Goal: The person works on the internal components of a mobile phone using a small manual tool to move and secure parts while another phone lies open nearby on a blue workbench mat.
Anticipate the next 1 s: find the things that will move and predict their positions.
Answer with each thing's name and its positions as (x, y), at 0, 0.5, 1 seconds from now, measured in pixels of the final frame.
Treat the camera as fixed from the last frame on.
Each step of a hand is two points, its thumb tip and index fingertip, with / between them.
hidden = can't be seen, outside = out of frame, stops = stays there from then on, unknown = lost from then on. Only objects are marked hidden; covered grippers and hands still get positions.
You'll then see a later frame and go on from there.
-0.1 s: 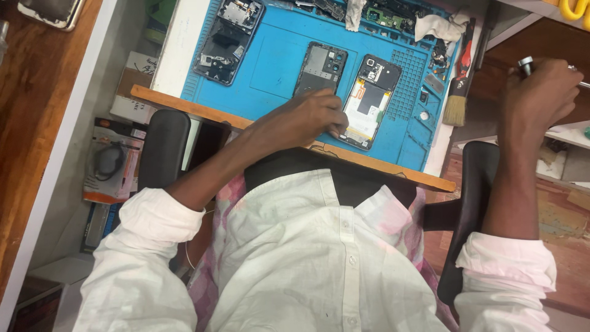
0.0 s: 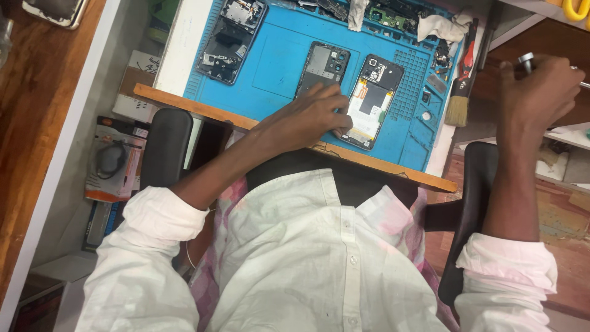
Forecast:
small metal screwdriver: (529, 63) (418, 76) hidden
left hand: (331, 129)/(337, 132) (330, 130)/(336, 119) (335, 146)/(351, 123)
right hand: (508, 69)/(521, 71) (411, 80)/(417, 62) (381, 87)/(403, 70)

